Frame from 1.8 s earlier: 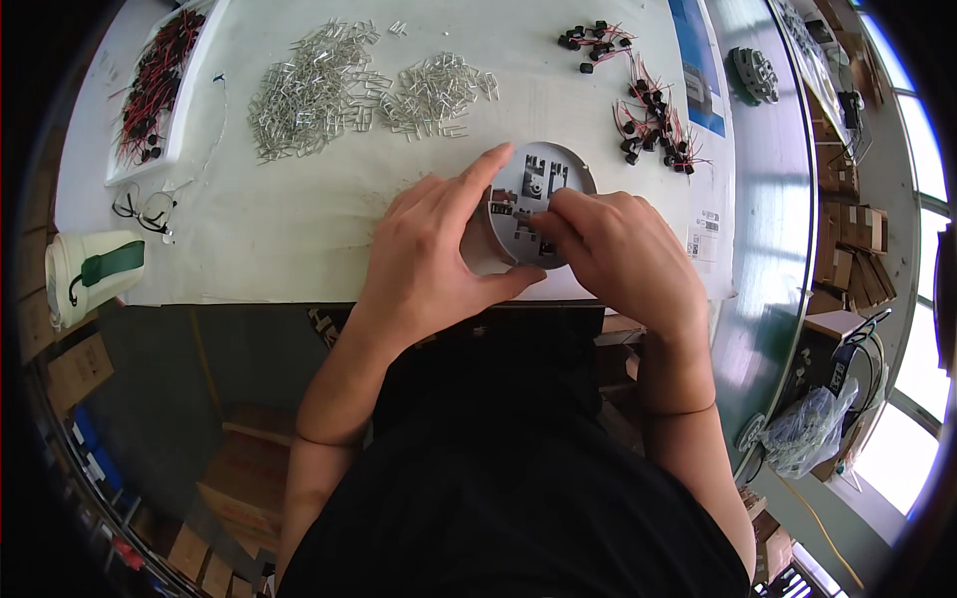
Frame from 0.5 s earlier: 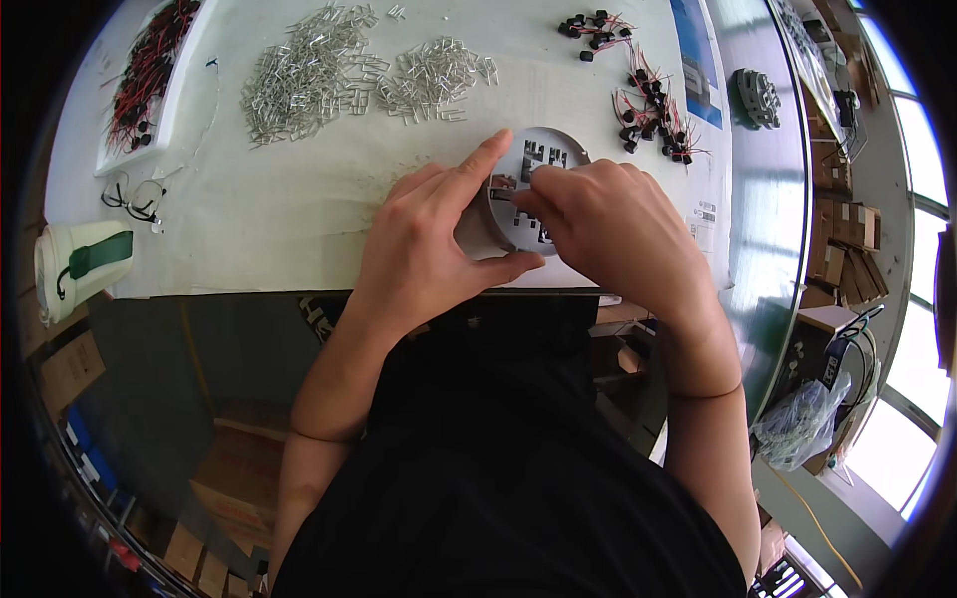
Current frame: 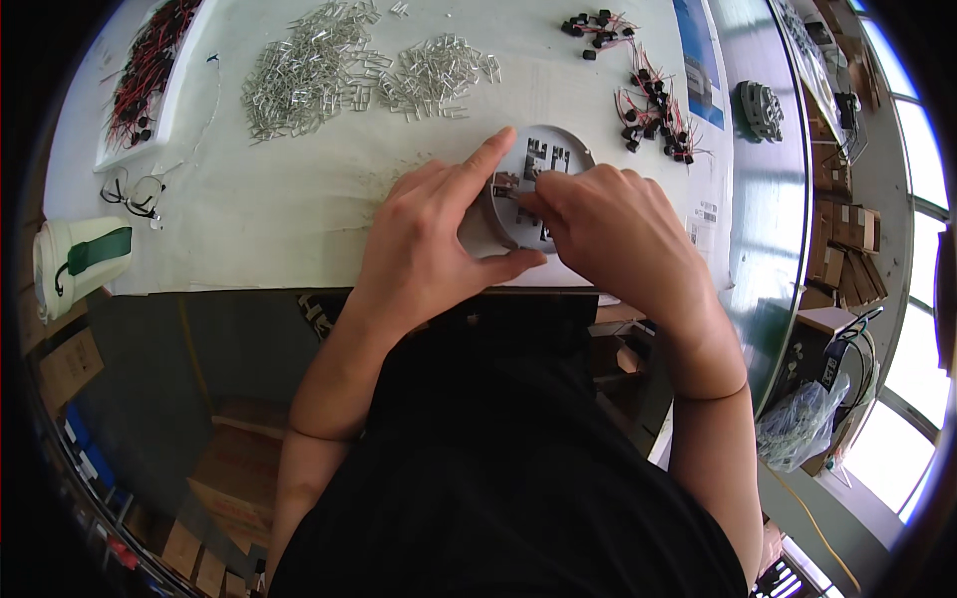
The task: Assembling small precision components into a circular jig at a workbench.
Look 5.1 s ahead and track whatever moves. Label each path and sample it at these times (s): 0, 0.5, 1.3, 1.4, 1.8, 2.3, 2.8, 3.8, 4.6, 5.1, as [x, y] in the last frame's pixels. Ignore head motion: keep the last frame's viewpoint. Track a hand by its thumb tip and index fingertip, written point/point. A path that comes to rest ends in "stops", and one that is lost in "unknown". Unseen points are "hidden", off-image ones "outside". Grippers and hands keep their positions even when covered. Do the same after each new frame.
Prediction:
round gray plastic base: [538, 187] [567, 202] [816, 265] stops
round gray plastic base: [758, 111] [758, 111] [753, 129] [755, 123] [684, 55] [690, 54] [496, 190] [511, 187] stops
small flat screwdriver: hidden hidden hidden hidden hidden hidden hidden [639, 206] [635, 257] [641, 260]
small green block: hidden [493, 200] hidden hidden hidden [466, 186] [473, 179] [492, 163] [503, 238] hidden
black buzzer with wires: hidden hidden hidden hidden hidden hidden hidden [555, 172] [572, 230] [570, 229]
left hand: [526, 254]/[510, 127] [491, 210]/[505, 168] [453, 200]/[468, 187] [455, 198]/[470, 186] [463, 203]/[474, 186] [492, 225]/[479, 164] [510, 259]/[502, 151] [527, 196]/[503, 144] [534, 235]/[524, 222] [532, 228]/[518, 229]
right hand: [531, 203]/[563, 217] [562, 241]/[588, 196] [745, 137]/[779, 131] [736, 126]/[771, 123] [681, 76]/[709, 39] [679, 102]/[694, 48] outside [563, 187]/[561, 160] [573, 240]/[571, 208] [567, 241]/[572, 210]

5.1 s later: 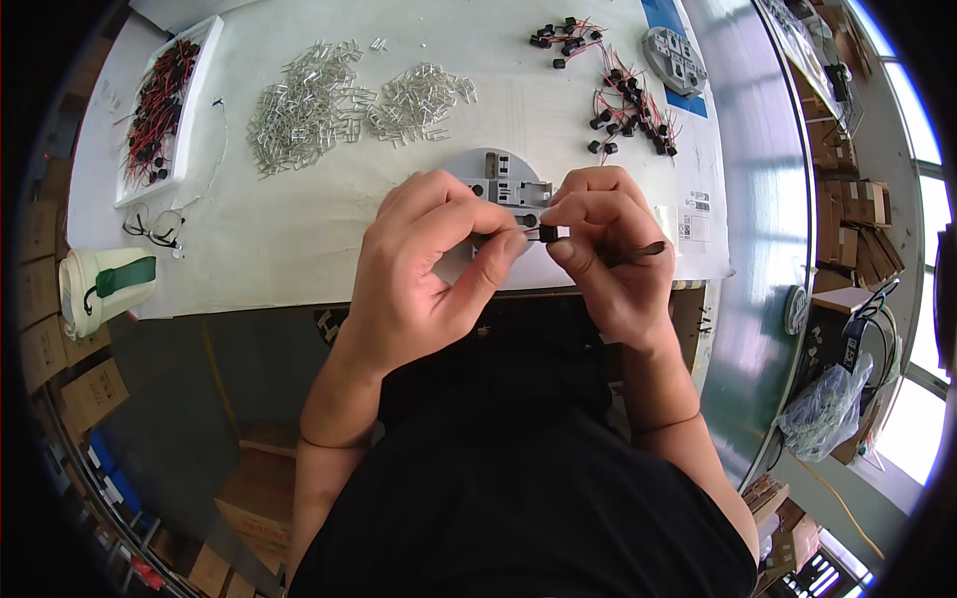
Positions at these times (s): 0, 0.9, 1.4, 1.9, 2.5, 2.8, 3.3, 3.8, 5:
round gray plastic base: [493, 196] [489, 206] [491, 211] [492, 218] [488, 219] [489, 219] [490, 210] [489, 210] [496, 213]
small flat screwdriver: [622, 256] [556, 259] [598, 214] [504, 51] [523, 87] [523, 72] [556, 129] [547, 116] [542, 126]
black buzzer with wires: [549, 233] [527, 215] [524, 224] [534, 227] [529, 230] [530, 228] stops
small metal clip: hidden hidden hidden [475, 91] [502, 108] [495, 110] [508, 149] [503, 164] hidden
left hand: [510, 235]/[498, 237] [509, 218]/[487, 159] [516, 262]/[485, 159] [517, 268]/[483, 177] [513, 269]/[481, 174] [498, 275]/[475, 175] [496, 271]/[469, 170] [497, 267]/[470, 171] [477, 180]/[475, 148]
right hand: [550, 245]/[548, 215] [548, 228]/[537, 225] [593, 158]/[558, 206] [484, 80]/[480, 68] [506, 111]/[511, 102] [503, 109]/[510, 100] [516, 153]/[523, 140] [515, 165]/[518, 140] [508, 137]/[524, 154]

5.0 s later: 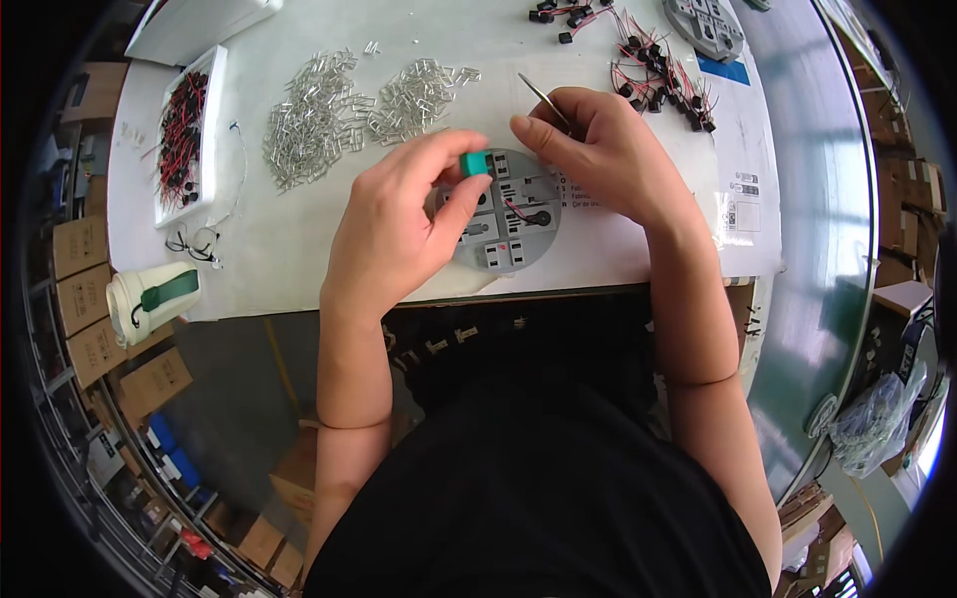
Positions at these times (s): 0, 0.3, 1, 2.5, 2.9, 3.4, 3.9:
round gray plastic base: [502, 212] [509, 210] [522, 203] [485, 200] [475, 198] [471, 200] [483, 197]
small flat screwdriver: [555, 109] [552, 114] [637, 110] [507, 206] [490, 201] [488, 199] hidden
small green block: [474, 163] [495, 167] hidden hidden hidden hidden hidden
left hand: [482, 177]/[476, 144] [493, 183]/[498, 152] [557, 263]/[552, 152] [519, 266]/[450, 143] [521, 255]/[449, 142] [525, 258]/[451, 142] [516, 252]/[451, 138]
right hand: [515, 126]/[541, 141] [514, 139]/[540, 145] [652, 51]/[591, 55] [514, 210]/[547, 213] [510, 208]/[542, 213] [509, 204]/[529, 205] [556, 202]/[553, 206]

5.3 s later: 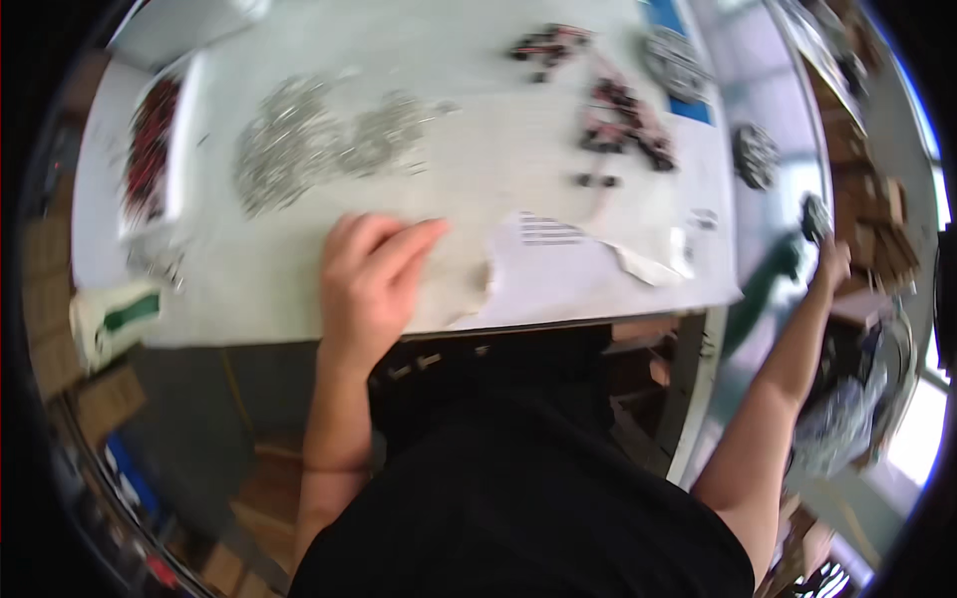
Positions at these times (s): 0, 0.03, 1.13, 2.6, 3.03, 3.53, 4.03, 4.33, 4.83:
round gray plastic base: [815, 220] [813, 220] [827, 387] stops
round gray plastic base: [754, 155] [754, 155] [496, 244] [483, 256] [482, 249] [486, 248] [476, 244] [461, 229] [461, 234]
small flat screwdriver: hidden hidden [526, 253] [484, 104] [483, 107] [480, 99] [476, 101] [539, 93] [498, 120]
small green block: hidden hidden [407, 203] [451, 193] hidden hidden hidden hidden hidden
small metal clip: hidden hidden hidden hidden hidden hidden [468, 121] [479, 127] [476, 175]
left hand: [434, 241]/[448, 223] [430, 241]/[444, 222] [442, 242]/[432, 200] [497, 305]/[475, 194] [500, 303]/[472, 193] [504, 302]/[474, 190] [498, 297]/[456, 182] [493, 285]/[430, 170] [496, 288]/[433, 173]
right hand: [836, 235]/[833, 239] [834, 228]/[838, 232] [560, 268]/[498, 191] [479, 130]/[481, 119] [476, 128]/[473, 120] [484, 121]/[486, 110] [481, 122]/[491, 115] [488, 132]/[492, 121] [483, 173]/[479, 151]

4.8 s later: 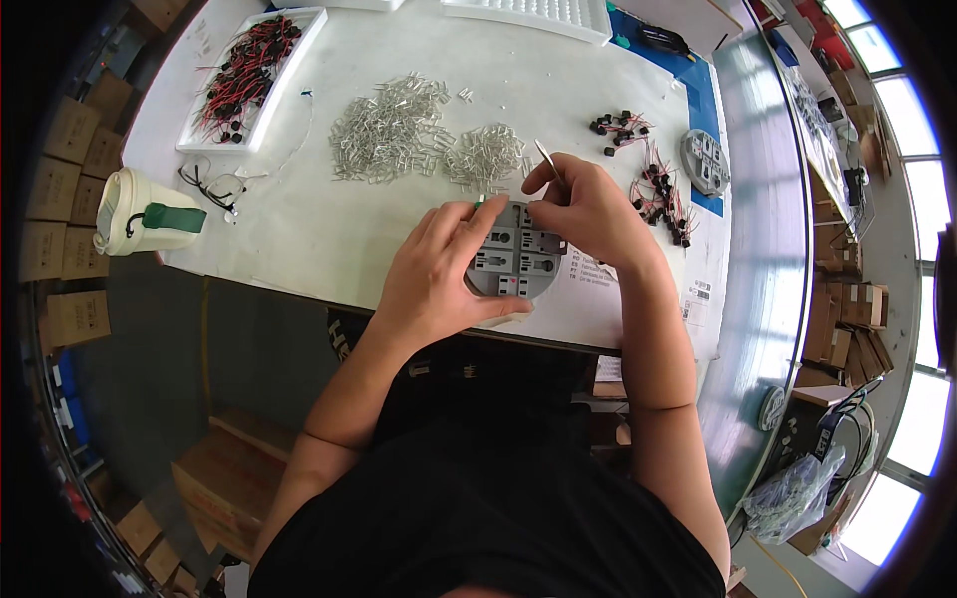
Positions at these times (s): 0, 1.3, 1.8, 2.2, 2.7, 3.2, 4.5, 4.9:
small flat screwdriver: [555, 172] [582, 164] [694, 221] [662, 211] [659, 208] [658, 282] [551, 288] [553, 294]
small green block: hidden [486, 221] [519, 220] [521, 226] [538, 219] stops
black buzzer with wires: hidden hidden [628, 236] [628, 236] [642, 240] [609, 252] [545, 270] [540, 269]
left hand: [524, 306]/[501, 198] [506, 280]/[490, 194] [516, 230]/[524, 208] [520, 237]/[530, 207] [534, 239]/[532, 186] [556, 265]/[560, 207] [512, 270]/[507, 260] [518, 263]/[510, 251]
right hand: [534, 211]/[531, 193] [548, 187]/[559, 202] [665, 174]/[647, 183] [634, 215]/[641, 212] [631, 220]/[640, 211] [615, 243]/[609, 231] [567, 284]/[555, 269] [562, 282]/[550, 268]

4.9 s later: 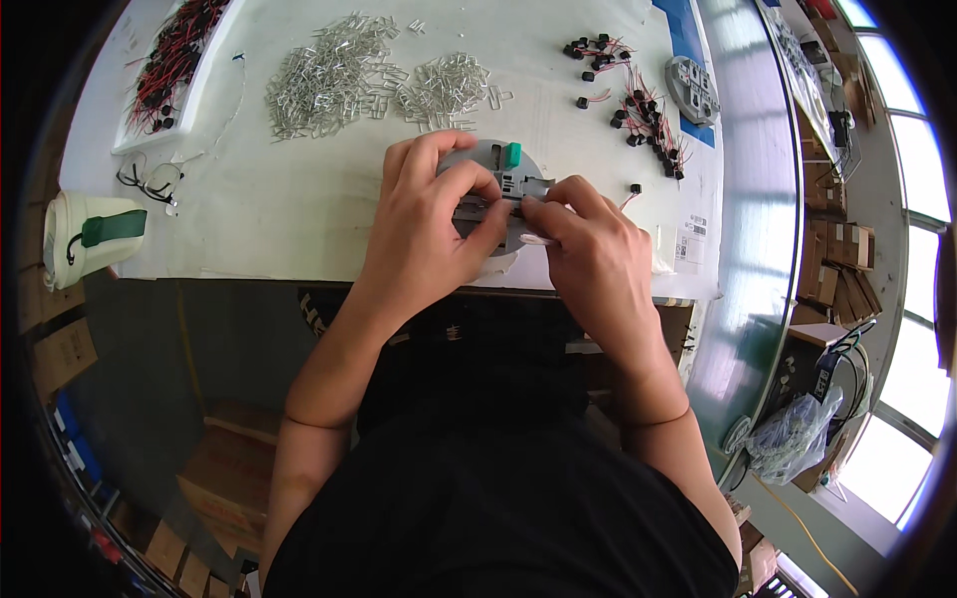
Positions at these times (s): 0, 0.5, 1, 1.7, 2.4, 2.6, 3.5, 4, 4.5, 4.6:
round gray plastic base: [492, 196] [493, 195] [523, 201] stops
small flat screwdriver: [538, 239] [613, 201] [721, 241] [506, 202] [499, 205] [500, 203] [492, 198] stops
left hand: [494, 207]/[484, 195] [499, 207]/[486, 190] [522, 252]/[552, 138] [500, 265]/[497, 134] [501, 262]/[501, 136] [500, 262]/[500, 137] [510, 260]/[496, 135] stops
right hand: [548, 224]/[532, 210] [610, 136]/[551, 184] [819, 245]/[719, 192] [520, 208]/[549, 226] [513, 209]/[544, 228] [515, 209]/[546, 227] [511, 208]/[535, 217] [504, 203]/[528, 213] [509, 204]/[539, 218] [507, 201]/[537, 216]

